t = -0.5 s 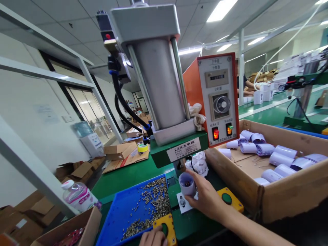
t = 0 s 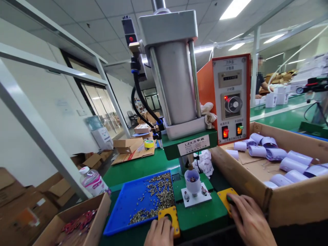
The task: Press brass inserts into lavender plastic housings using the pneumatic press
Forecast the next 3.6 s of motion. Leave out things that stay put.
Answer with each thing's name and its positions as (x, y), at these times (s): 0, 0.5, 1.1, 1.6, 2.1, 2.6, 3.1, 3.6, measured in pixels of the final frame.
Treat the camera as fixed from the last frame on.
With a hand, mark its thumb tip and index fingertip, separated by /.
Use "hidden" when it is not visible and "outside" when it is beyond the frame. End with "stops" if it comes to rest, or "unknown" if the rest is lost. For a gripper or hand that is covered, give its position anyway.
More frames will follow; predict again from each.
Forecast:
right hand: (234, 210)/(230, 198) (233, 209)/(229, 199) (190, 191)/(191, 167) (191, 190)/(191, 167) (191, 192)/(192, 171) (192, 193)/(194, 174) (230, 216)/(225, 204) unknown

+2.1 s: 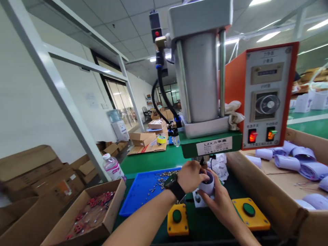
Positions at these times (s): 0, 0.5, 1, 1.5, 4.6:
left hand: (209, 178)/(207, 178) (211, 185)/(208, 183) (182, 225)/(186, 207) (179, 204)/(181, 205) (177, 187)/(181, 192)
right hand: (202, 190)/(205, 170) (203, 191)/(206, 173) (243, 223)/(239, 209) unknown

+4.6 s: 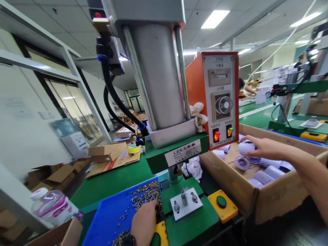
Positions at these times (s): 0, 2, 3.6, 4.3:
lavender plastic housing: (247, 148) (184, 198) (186, 193) (184, 192)
left hand: (154, 209)/(159, 213) (148, 243)/(155, 238) (185, 189)/(185, 190) outside/(161, 241)

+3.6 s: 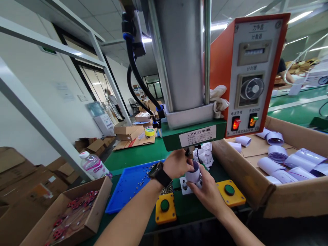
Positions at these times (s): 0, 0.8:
left hand: (192, 169)/(193, 170) (164, 218)/(168, 204)
right hand: (190, 181)/(191, 163) (226, 198)/(224, 189)

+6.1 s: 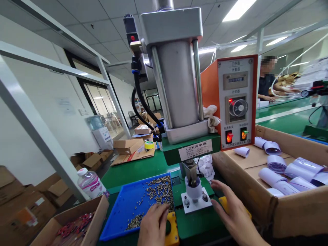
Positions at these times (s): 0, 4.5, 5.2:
lavender plastic housing: hidden (256, 138) (193, 179)
left hand: (166, 209)/(170, 208) (167, 200)/(170, 201) (168, 201)/(169, 204)
right hand: (213, 199)/(211, 182) (247, 142)/(245, 129) (193, 179)/(188, 165)

